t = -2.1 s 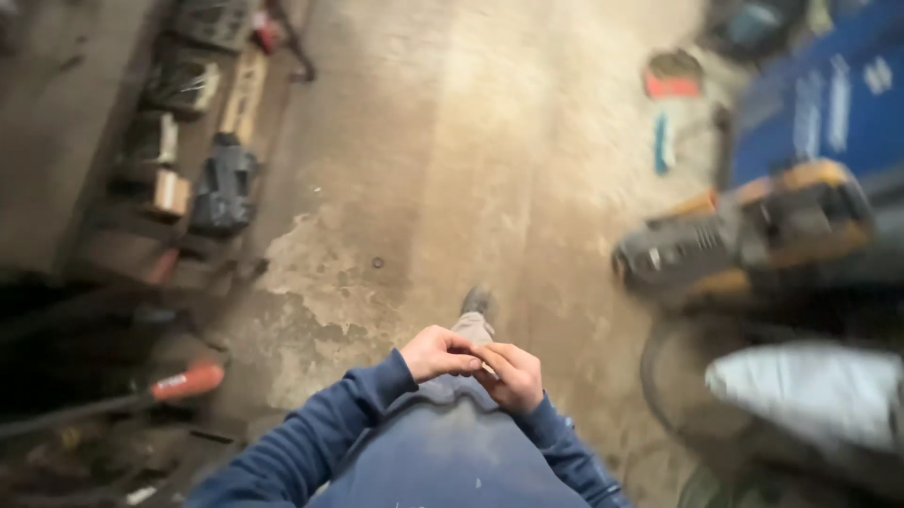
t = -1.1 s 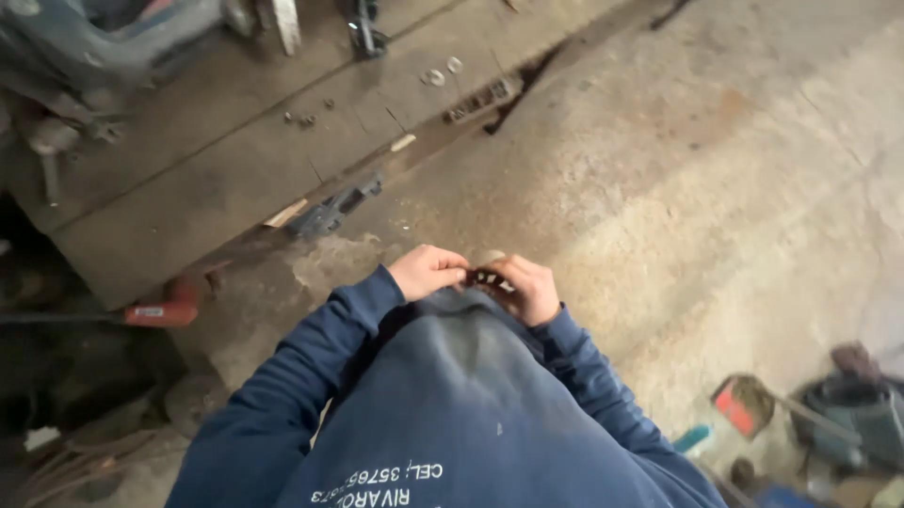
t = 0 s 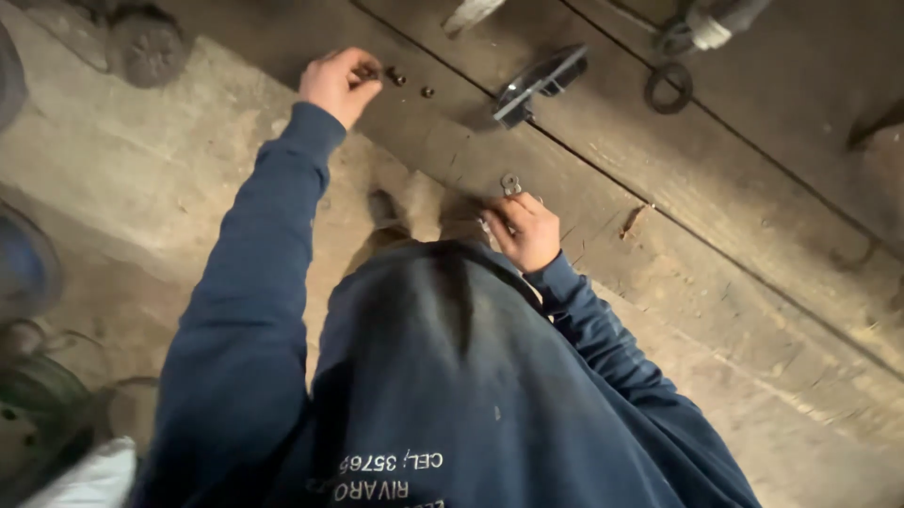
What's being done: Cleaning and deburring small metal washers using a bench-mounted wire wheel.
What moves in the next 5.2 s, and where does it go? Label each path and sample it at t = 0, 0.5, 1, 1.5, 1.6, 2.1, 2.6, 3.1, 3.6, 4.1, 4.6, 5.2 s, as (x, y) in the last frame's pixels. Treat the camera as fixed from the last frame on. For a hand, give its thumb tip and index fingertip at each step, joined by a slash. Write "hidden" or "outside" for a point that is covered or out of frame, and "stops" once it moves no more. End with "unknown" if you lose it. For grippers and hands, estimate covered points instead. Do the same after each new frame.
small metal washer: (371, 73) (131, 243) outside outside outside outside outside outside outside outside outside outside
left hand: (378, 83)/(373, 67) (201, 230)/(191, 217) outside outside outside outside outside outside outside outside outside outside
right hand: (489, 215)/(489, 203) (241, 225)/(246, 218) outside outside outside outside outside outside outside outside outside outside

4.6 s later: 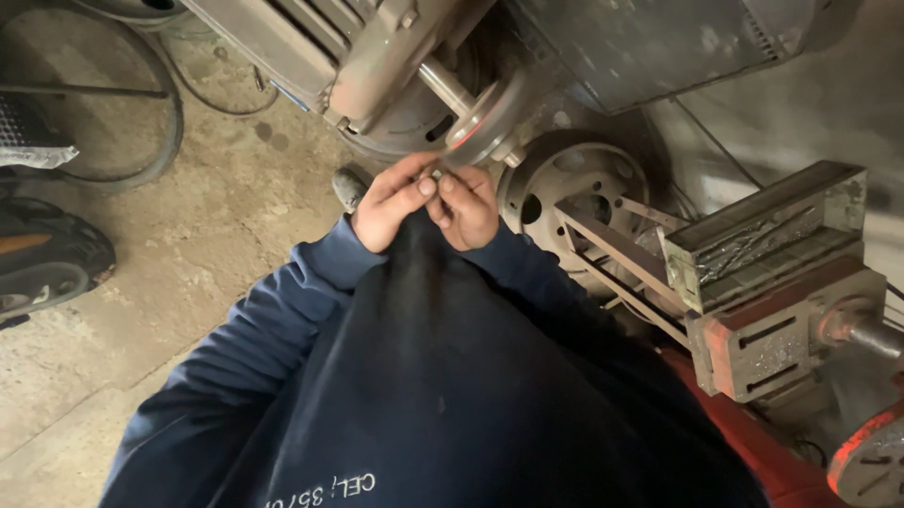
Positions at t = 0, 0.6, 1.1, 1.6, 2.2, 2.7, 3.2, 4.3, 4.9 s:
left hand: (430, 182)/(451, 155) (435, 173)/(450, 151) (437, 178)/(450, 149) (437, 174)/(446, 147) (425, 183)/(448, 156) (435, 174)/(444, 153) (426, 184)/(442, 150) (426, 183)/(440, 161) (437, 183)/(430, 171)
right hand: (445, 178)/(426, 184) (454, 168)/(437, 167) (455, 168)/(424, 167) (449, 168)/(430, 172) (442, 178)/(419, 159) (458, 168)/(438, 162) (452, 176)/(420, 171) (443, 179)/(420, 158) (455, 174)/(440, 183)

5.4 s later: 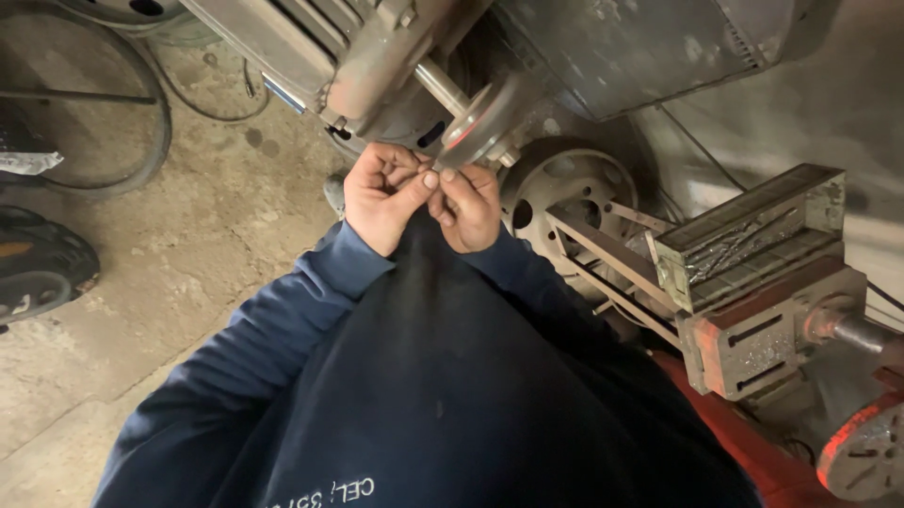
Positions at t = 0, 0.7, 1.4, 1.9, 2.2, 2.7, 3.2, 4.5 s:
left hand: (428, 176)/(413, 163) (433, 167)/(426, 159) (423, 181)/(417, 172) (436, 166)/(429, 154) (434, 163)/(430, 152) (430, 181)/(434, 162) (435, 183)/(442, 159) (422, 182)/(434, 161)

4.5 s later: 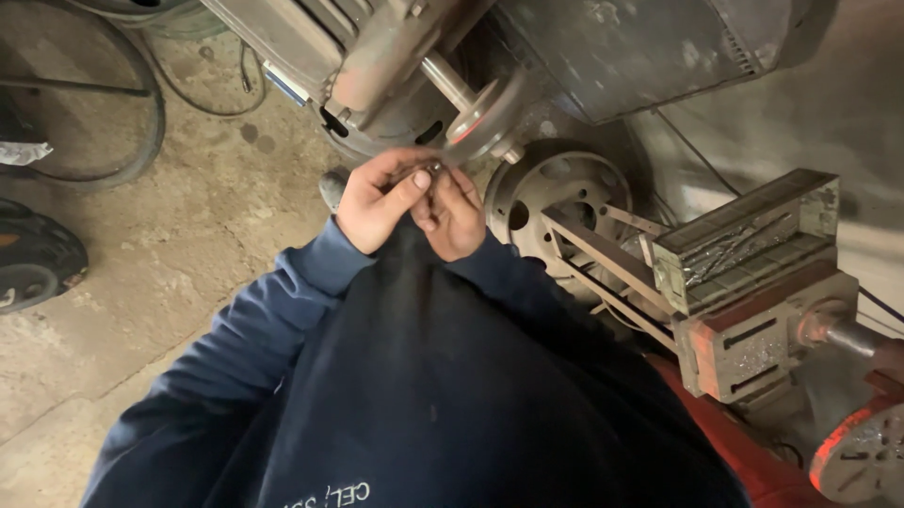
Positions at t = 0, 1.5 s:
right hand: (452, 172)/(434, 177) (461, 163)/(439, 159)

